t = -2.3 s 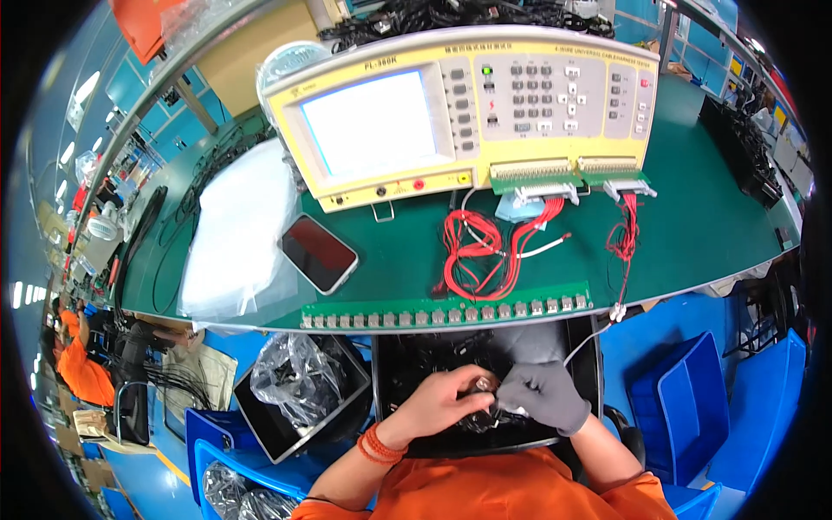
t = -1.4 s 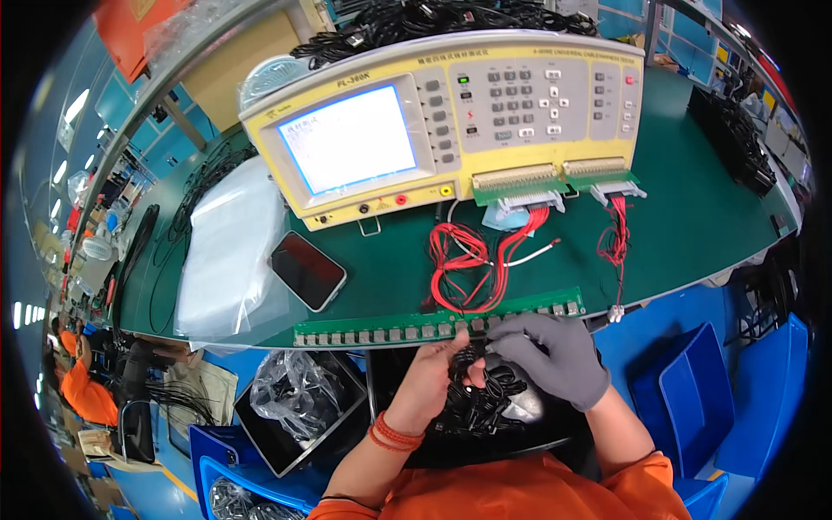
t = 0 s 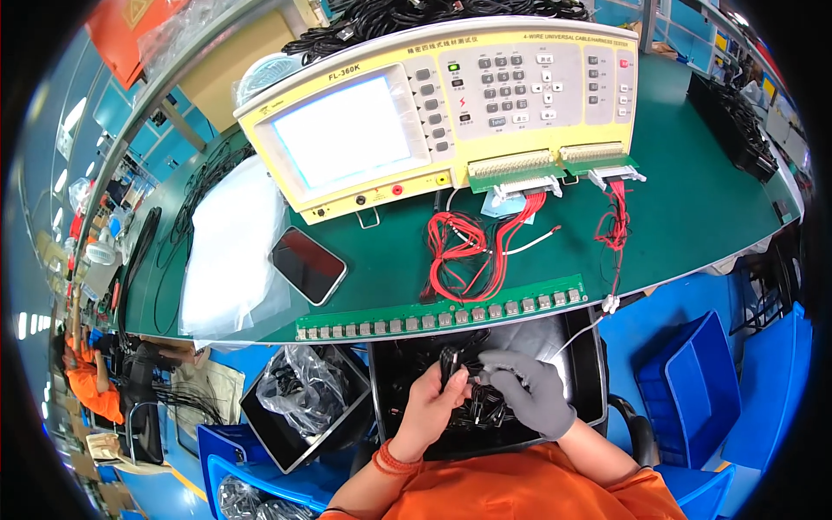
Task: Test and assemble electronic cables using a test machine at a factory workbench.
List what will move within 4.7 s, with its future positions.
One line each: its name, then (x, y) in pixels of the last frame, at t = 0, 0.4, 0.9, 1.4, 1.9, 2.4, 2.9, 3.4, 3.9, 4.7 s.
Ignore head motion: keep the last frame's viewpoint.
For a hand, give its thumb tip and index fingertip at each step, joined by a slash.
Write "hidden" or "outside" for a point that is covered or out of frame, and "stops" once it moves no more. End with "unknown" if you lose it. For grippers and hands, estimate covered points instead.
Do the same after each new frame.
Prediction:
white test lead: (562, 348) (558, 350) (551, 336) (551, 342) (538, 347) (556, 354) (578, 355) (588, 340) (591, 352) hidden
coiled black USB cable: (454, 364) (459, 363) (490, 377) (487, 375) (473, 380) (468, 384) (480, 382) (490, 360) (507, 392) hidden
left hand: (465, 371)/(465, 370) (469, 371)/(465, 375) (487, 393)/(484, 375) (458, 370)/(472, 369) (458, 382)/(466, 365) (468, 383)/(473, 377) (479, 386)/(479, 381) (474, 336)/(483, 350) (501, 400)/(485, 404) (295, 369)/(282, 377)
right hand: (489, 381)/(487, 367) (489, 388)/(493, 377) (483, 379)/(489, 356) (481, 380)/(490, 363) (475, 389)/(482, 375) (489, 385)/(487, 378) (492, 390)/(488, 377) (512, 358)/(510, 342) (513, 380)/(511, 365) (316, 387)/(308, 366)

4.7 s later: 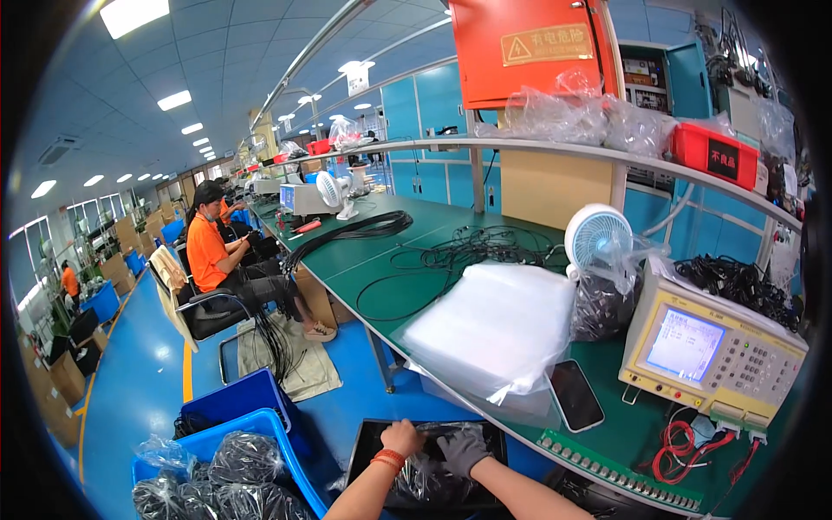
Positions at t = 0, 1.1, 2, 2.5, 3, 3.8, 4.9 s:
clear plastic bag of cables: (426, 465) (465, 451) stops
left hand: (431, 435)/(410, 429) (466, 461)/(479, 423) outside/(551, 514) outside outside outside (595, 507)/(604, 506)
right hand: (440, 462)/(449, 443) (491, 483)/(497, 476) outside outside outside outside outside

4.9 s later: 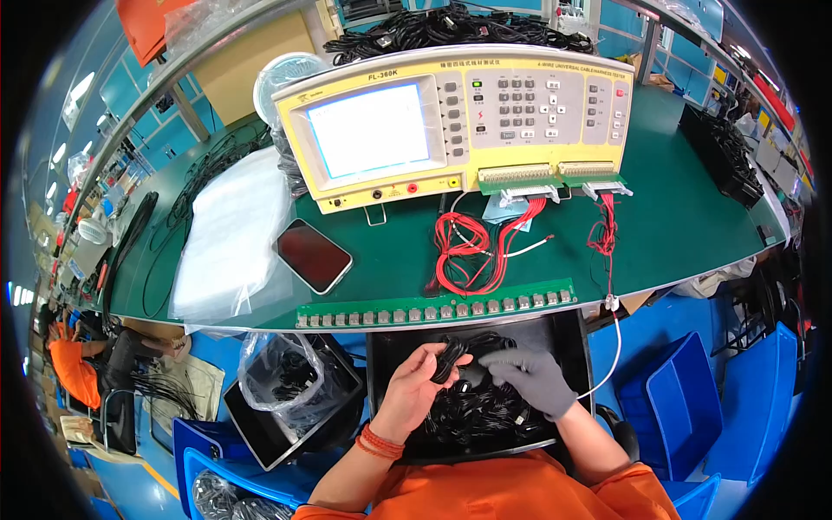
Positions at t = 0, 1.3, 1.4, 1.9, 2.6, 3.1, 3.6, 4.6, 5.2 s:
white test lead: (608, 374) (542, 354) (532, 354) (531, 356) (548, 344) (566, 366) (556, 342) (533, 333) (544, 338)
coiled black USB cable: (449, 360) (449, 377) (433, 372) (429, 373) (462, 358) (463, 362) (462, 351) hidden hidden
left hand: (433, 356)/(450, 345) (452, 378)/(442, 371) (443, 373)/(442, 379) (439, 371)/(440, 379) (453, 374)/(460, 366) (467, 381)/(474, 388) (450, 324)/(456, 333) (438, 366)/(438, 373) (454, 372)/(462, 368)
right hand: (493, 370)/(486, 366) (462, 373)/(460, 368) (463, 378)/(459, 365) (458, 385)/(461, 374) (464, 377)/(476, 372) (465, 374)/(461, 369) (483, 360)/(484, 351) (452, 378)/(460, 360) (470, 397)/(475, 384)

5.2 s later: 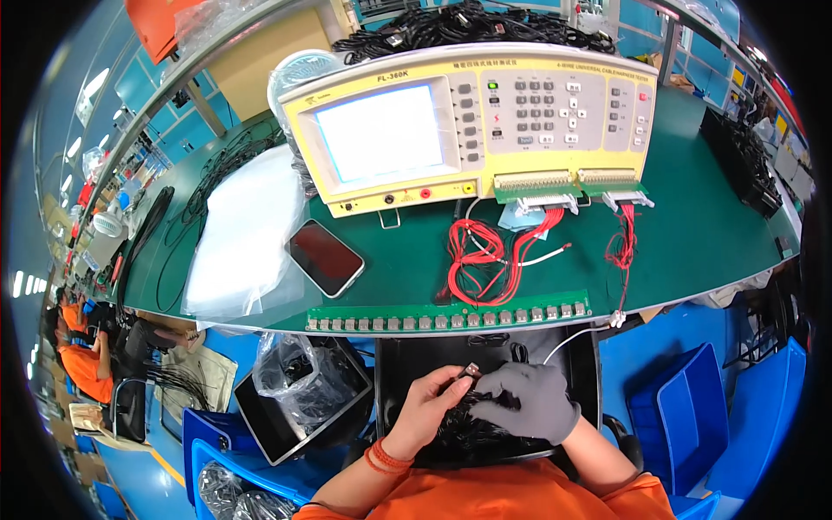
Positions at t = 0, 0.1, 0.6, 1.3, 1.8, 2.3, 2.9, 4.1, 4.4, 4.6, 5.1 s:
white test lead: (556, 348) (553, 353) (554, 360) (551, 344) (575, 345) (563, 358) (546, 346) (570, 350) (550, 350) (570, 358) (569, 351)
coiled black USB cable: (465, 393) (460, 394) (453, 398) (469, 399) (473, 361) (423, 403) hidden hidden hidden hidden hidden
coiled black USB cable: hidden hidden hidden hidden hidden hidden (457, 381) (470, 383) (464, 384) (461, 387) (468, 397)
left hand: (464, 378)/(472, 373) (464, 376)/(470, 373) (460, 390)/(462, 385) (475, 398)/(481, 400) (458, 336)/(468, 356) (404, 381)/(410, 382) (441, 366)/(450, 377) (458, 363)/(479, 374) (466, 370)/(479, 374) (466, 377)/(475, 371) (475, 393)/(477, 391)
right hand: (478, 404)/(484, 391) (471, 414)/(477, 401) (479, 396)/(483, 388) (485, 389)/(478, 385) (494, 354)/(489, 340) (475, 369)/(475, 367) (480, 375)/(478, 365) (484, 381)/(485, 364) (475, 410)/(479, 398) (490, 391)/(492, 378) (497, 388)/(497, 379)

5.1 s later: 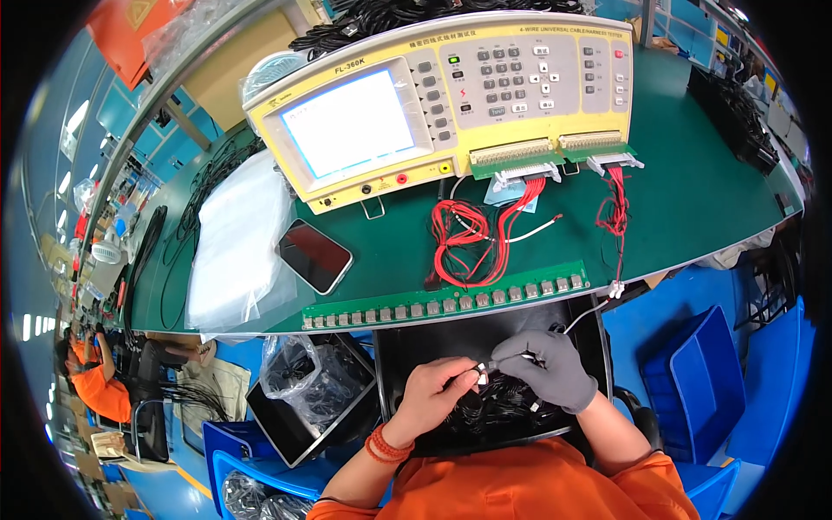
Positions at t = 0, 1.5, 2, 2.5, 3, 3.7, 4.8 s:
white test lead: (571, 326) hidden (560, 343) (567, 333) (545, 342) (555, 334) (559, 340)
coiled black USB cable: (472, 382) (465, 339) hidden hidden hidden hidden hidden
coiled black USB cable: hidden hidden hidden (492, 372) (472, 377) (483, 383) (462, 380)
left hand: (478, 377)/(481, 375) (469, 307)/(484, 345) (285, 359)/(277, 363) (468, 379)/(481, 382) (458, 372)/(477, 364) (473, 376)/(482, 380) (464, 372)/(466, 381)
right hand: (500, 371)/(498, 362) (497, 326)/(492, 323) (486, 391)/(488, 382) (484, 380)/(492, 363) (481, 403)/(483, 400) (484, 387)/(491, 376) (489, 382)/(491, 369)

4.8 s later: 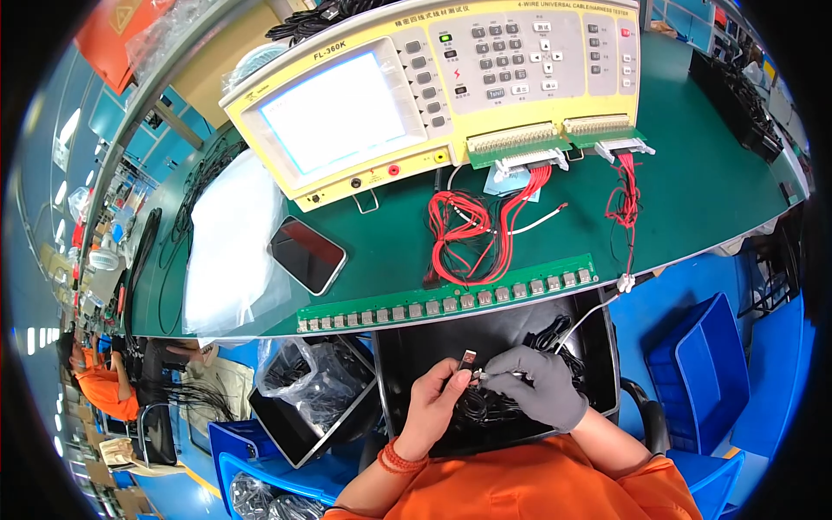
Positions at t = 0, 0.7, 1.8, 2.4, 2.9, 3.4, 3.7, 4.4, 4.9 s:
white test lead: (566, 337) (573, 319) (574, 326) (574, 329) (568, 328) (570, 322) (572, 318) (571, 312) (582, 314)
coiled black USB cable: (465, 378) (480, 346) hidden hidden hidden hidden hidden hidden hidden
coiled black USB cable: hidden hidden (476, 365) (466, 355) (480, 374) (505, 371) (496, 361) (480, 341) (474, 335)
left hand: (466, 371)/(469, 380) (475, 331)/(476, 332) (477, 382)/(464, 350) (476, 360)/(478, 363) (491, 381)/(489, 384) (487, 367)/(495, 357) (492, 374)/(500, 359) (473, 338)/(477, 335) (468, 313)/(484, 334)
right hand: (493, 381)/(495, 368) (499, 348)/(504, 342) (484, 364)/(487, 355) (495, 369)/(495, 357) (503, 387)/(507, 378) (499, 372)/(512, 361) (498, 364)/(504, 343) (498, 347)/(495, 338) (493, 350)/(502, 336)

